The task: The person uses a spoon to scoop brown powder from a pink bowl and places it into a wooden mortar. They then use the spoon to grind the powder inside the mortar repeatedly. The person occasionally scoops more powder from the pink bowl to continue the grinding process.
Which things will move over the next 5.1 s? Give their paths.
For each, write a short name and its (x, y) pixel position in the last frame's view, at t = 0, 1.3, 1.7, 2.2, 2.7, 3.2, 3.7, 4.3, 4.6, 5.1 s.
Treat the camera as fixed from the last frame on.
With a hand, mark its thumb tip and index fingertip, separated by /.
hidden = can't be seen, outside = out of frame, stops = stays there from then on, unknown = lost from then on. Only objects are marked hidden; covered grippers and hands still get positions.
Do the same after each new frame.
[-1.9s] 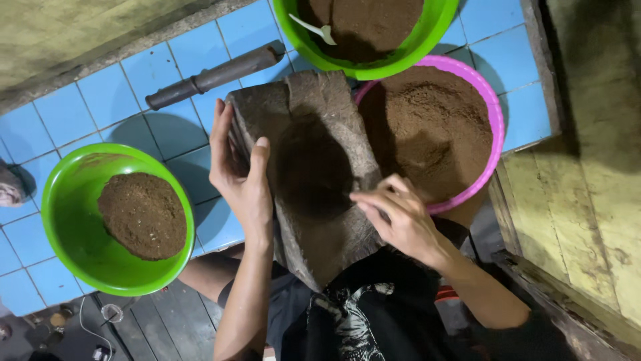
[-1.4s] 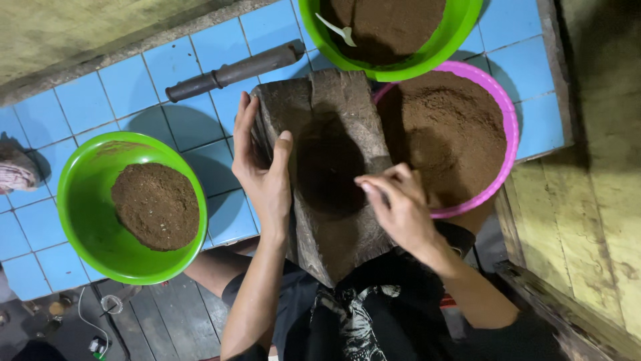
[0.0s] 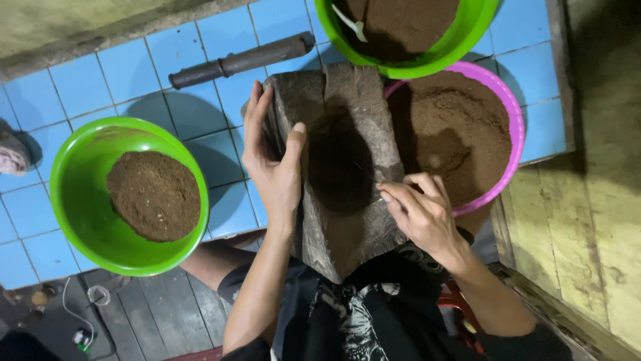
metal spoon: (372, 183) (392, 167) (382, 167) (395, 180) (370, 179) (372, 175) (391, 160) (383, 155) (378, 159) (373, 162)
wooden block mortar: (339, 166) (343, 149) (340, 146) (339, 147) (336, 150) stops
right hand: (387, 194)/(380, 187) (402, 166)/(413, 170) (386, 172)/(398, 175) (406, 180)/(419, 184) (378, 170)/(391, 180) (377, 167)/(387, 174) (392, 163)/(403, 172) (392, 161)/(397, 161) (385, 172)/(392, 166) (370, 182)/(375, 170)

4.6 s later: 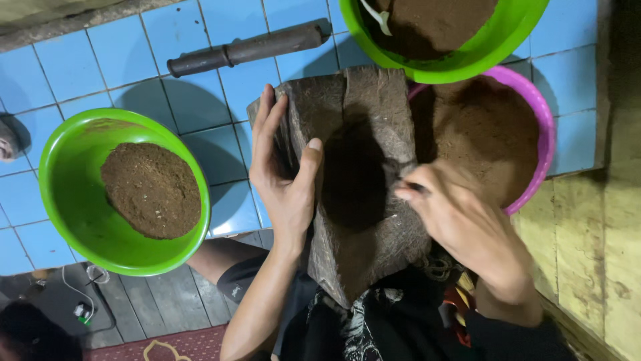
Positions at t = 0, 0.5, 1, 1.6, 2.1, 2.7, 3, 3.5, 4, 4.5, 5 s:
metal spoon: (399, 178) (392, 179) (408, 196) (389, 201) (386, 204) (381, 222) (378, 212) (372, 192) (371, 169) (395, 185) (405, 158)
right hand: (405, 194)/(414, 187) (387, 202)/(393, 189) (420, 202)/(426, 196) (396, 201)/(407, 203) (390, 209)/(389, 204) (418, 213)/(384, 221) (404, 203)/(366, 205) (387, 188)/(355, 187) (377, 171)/(359, 179) (374, 185)/(363, 171) (420, 174)/(406, 161)

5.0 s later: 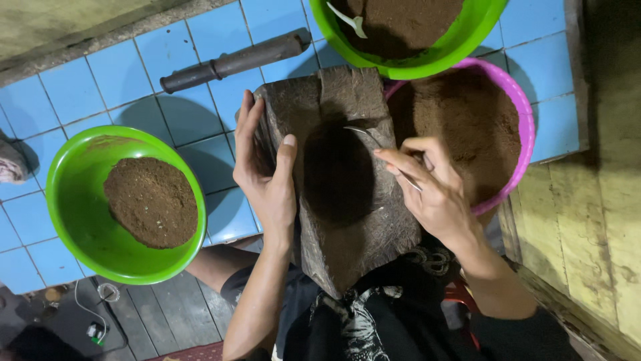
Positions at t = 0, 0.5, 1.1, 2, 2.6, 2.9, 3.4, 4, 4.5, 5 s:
metal spoon: (381, 150) (373, 161) (379, 157) (388, 177) (372, 182) (386, 194) (364, 187) (381, 174) (371, 179) (370, 182)
right hand: (397, 165)/(382, 153) (372, 170)/(365, 160) (390, 168)/(380, 162) (405, 195)/(397, 186) (366, 188)/(369, 181) (379, 194)/(382, 192) (357, 190)/(358, 180) (393, 177)/(383, 173) (377, 183)/(374, 176) (375, 182)/(372, 179)

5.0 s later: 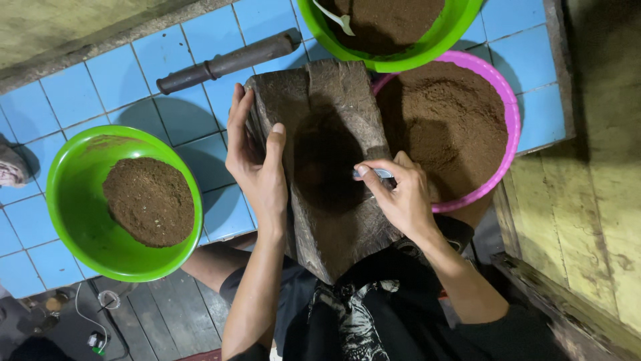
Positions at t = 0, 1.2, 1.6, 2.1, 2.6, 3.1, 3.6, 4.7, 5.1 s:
metal spoon: (361, 172) (466, 146) (476, 131) (366, 194) (379, 167) (363, 160) (369, 156) (352, 169) (357, 169)
right hand: (365, 172)/(362, 169) (510, 147)/(497, 144) (497, 164)/(493, 151) (383, 201)/(377, 193) (393, 179)/(389, 171) (366, 160)/(366, 158) (384, 154)/(382, 152) (349, 176)/(350, 165) (362, 172)/(358, 164)

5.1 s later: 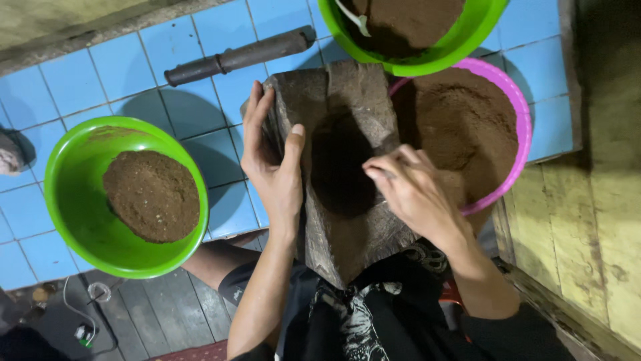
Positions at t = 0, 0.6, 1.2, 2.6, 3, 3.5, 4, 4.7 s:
metal spoon: (371, 171) (389, 182) (377, 175) (388, 171) (377, 167) (359, 171) (370, 175) (387, 169)
right hand: (375, 175)/(371, 167) (386, 189)/(384, 182) (375, 183)/(375, 177) (385, 178)/(383, 172) (375, 174)/(371, 168) (361, 175)/(357, 168) (372, 175)/(364, 171) (388, 171)/(386, 177)

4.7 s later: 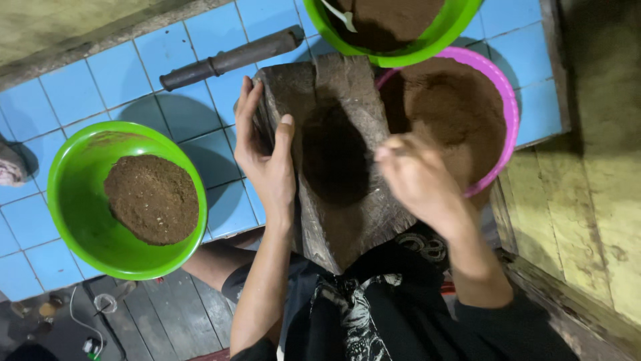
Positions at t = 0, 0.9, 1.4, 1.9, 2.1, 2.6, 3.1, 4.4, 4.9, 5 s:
metal spoon: (379, 158) (377, 156) (368, 166) (369, 146) (364, 140) (361, 151) (357, 165) (469, 152) (499, 137) (496, 143)
wooden block mortar: (335, 157) (334, 160) (333, 158) (333, 150) (332, 148) (334, 147) (334, 148) (341, 150) stops
right hand: (379, 160)/(378, 167) (373, 158)/(367, 163) (374, 167)/(364, 165) (373, 151)/(369, 142) (379, 152)/(372, 145) (364, 156)/(360, 147) (360, 171)/(356, 164) (511, 147)/(495, 152) (520, 159)/(518, 148) (521, 160)/(514, 152)

